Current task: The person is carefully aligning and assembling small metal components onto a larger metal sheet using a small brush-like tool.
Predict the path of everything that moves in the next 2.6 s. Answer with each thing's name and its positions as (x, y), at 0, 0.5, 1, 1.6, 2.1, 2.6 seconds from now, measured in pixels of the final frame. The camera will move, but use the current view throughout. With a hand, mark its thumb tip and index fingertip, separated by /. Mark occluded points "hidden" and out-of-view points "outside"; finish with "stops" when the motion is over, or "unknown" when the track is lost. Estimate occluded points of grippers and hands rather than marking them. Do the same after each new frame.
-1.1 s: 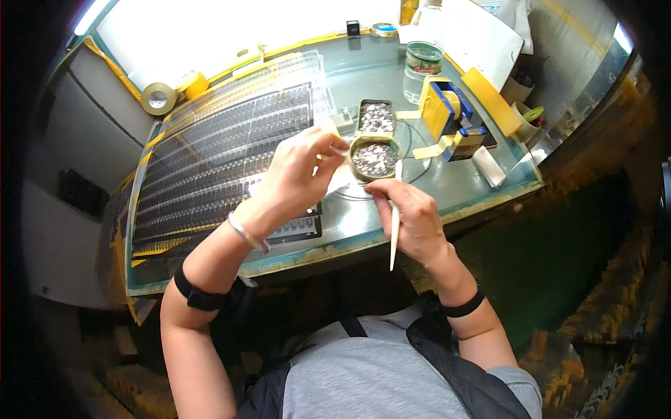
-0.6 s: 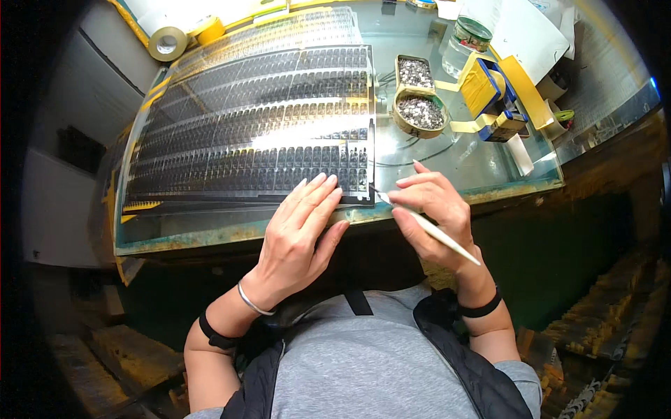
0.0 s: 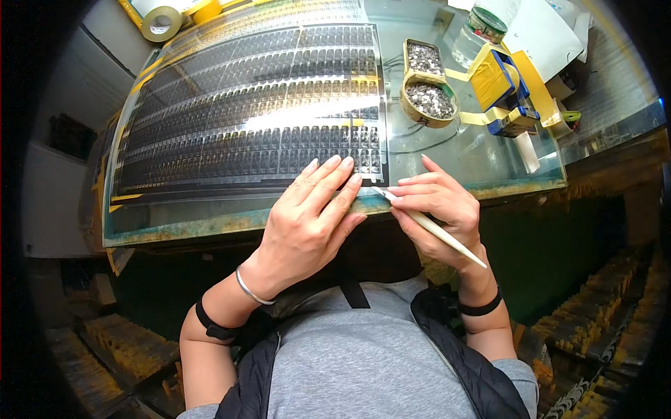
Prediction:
white-handled craft knife tool: (433, 228) (424, 231) (417, 203) (411, 203) stops
right hand: (397, 207)/(395, 200) (393, 208)/(391, 205) (393, 167)/(389, 151) (386, 178)/(388, 168) (379, 186)/(382, 173) (378, 188)/(384, 181)

